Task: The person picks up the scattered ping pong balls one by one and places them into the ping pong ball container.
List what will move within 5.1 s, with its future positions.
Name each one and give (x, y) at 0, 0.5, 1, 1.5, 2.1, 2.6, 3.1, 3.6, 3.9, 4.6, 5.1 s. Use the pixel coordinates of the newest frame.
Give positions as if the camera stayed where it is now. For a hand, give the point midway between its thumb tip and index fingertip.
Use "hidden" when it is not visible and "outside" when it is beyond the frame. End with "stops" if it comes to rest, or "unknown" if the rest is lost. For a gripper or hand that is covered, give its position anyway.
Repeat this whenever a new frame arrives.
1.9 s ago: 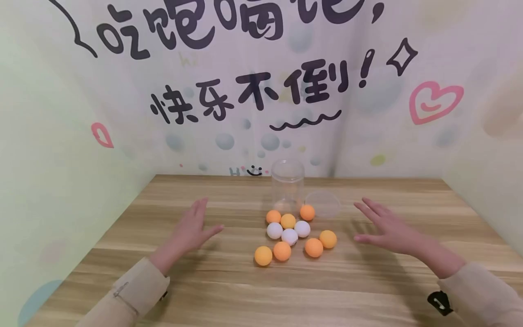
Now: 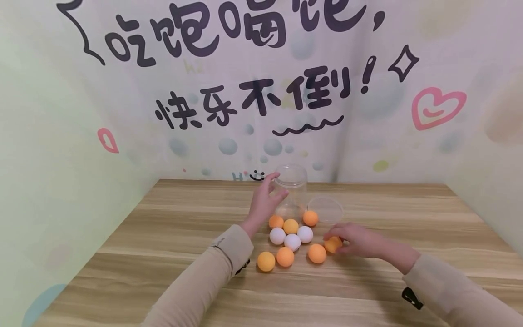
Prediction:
yellow-orange ping pong ball: (333, 243) (335, 224) (327, 197) (313, 171) (298, 168) (292, 173) (292, 175) (281, 211) stops
right hand: (329, 247) (331, 227) (323, 201) (310, 174) (295, 169) (290, 173) (289, 175) (291, 175) (303, 166) (309, 207) (305, 218)

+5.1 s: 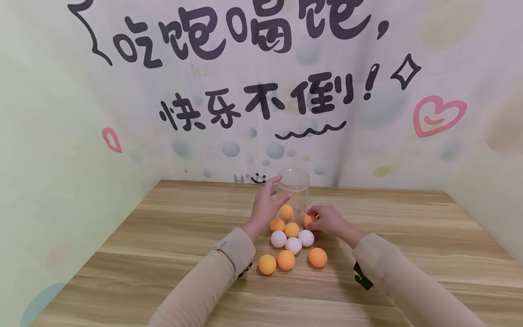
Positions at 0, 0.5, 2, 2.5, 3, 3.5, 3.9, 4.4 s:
orange ping pong ball: (311, 221) (313, 217) (305, 170) (296, 175) (293, 181) (284, 214) stops
right hand: (307, 221) (310, 216) (302, 169) (292, 174) (290, 177) (290, 176) (296, 177) (303, 207)

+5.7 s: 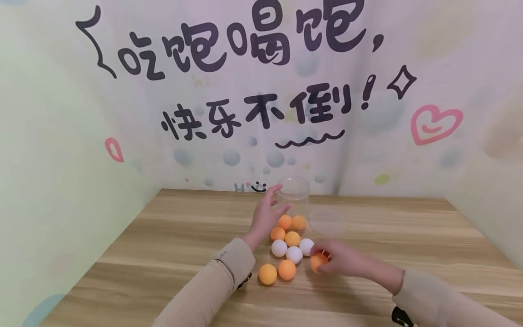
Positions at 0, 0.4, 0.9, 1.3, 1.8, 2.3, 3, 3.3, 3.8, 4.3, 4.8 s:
orange ping pong ball: (319, 263) (316, 235) (313, 197) (304, 186) (300, 182) (291, 209) stops
right hand: (313, 262) (311, 235) (310, 196) (301, 184) (296, 179) (295, 183) (300, 182) (305, 196) (304, 241) (303, 248) (307, 237)

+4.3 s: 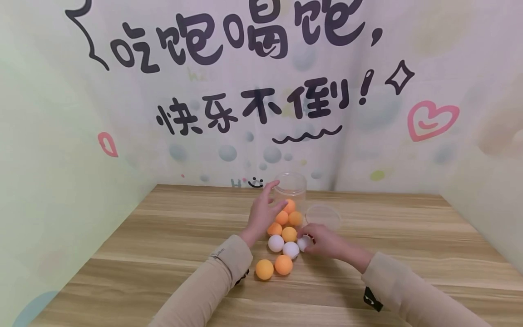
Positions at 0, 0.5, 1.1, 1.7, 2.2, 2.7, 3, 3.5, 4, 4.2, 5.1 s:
white ping pong ball: (304, 243) (308, 233) (311, 207) (303, 183) (296, 176) (289, 212) stops
right hand: (300, 244) (304, 233) (307, 208) (299, 183) (292, 176) (292, 181) (291, 181) (292, 188) (284, 235) (278, 251) (261, 268)

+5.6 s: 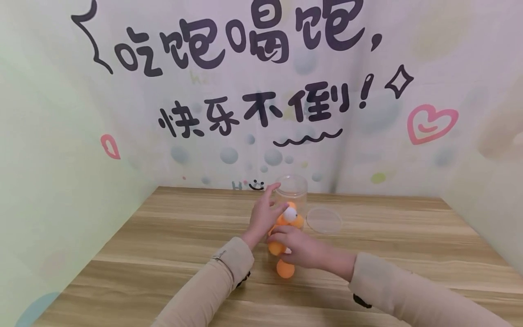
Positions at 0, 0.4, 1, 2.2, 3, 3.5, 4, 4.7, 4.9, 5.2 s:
yellow-orange ping pong ball: (276, 246) (290, 221) (298, 187) (282, 202) stops
orange ping pong ball: (285, 268) (285, 268) (285, 268) (285, 268) (285, 268) (282, 272) (281, 278) (291, 231) (295, 211) (296, 189)
right hand: (274, 248) (285, 223) (294, 187) (294, 186) (283, 257) (280, 274) (277, 278) (288, 233) (291, 213) (293, 191)

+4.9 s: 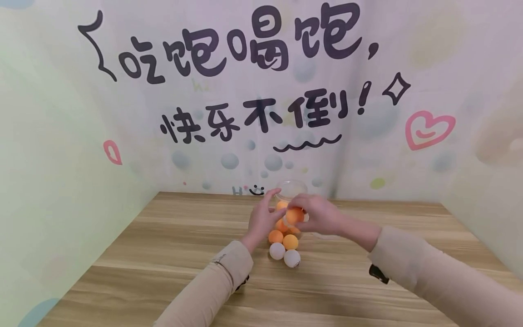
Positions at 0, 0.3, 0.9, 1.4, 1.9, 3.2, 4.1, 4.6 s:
orange ping pong ball: (295, 215) (296, 193) (296, 186) (297, 207) stops
white ping pong ball: (292, 258) (292, 258) (292, 258) (292, 258) (292, 258) (290, 262) (293, 253) (295, 232)
right hand: (291, 217) (293, 195) (292, 186) (296, 188) (300, 188) (288, 263) (291, 254) (293, 233)

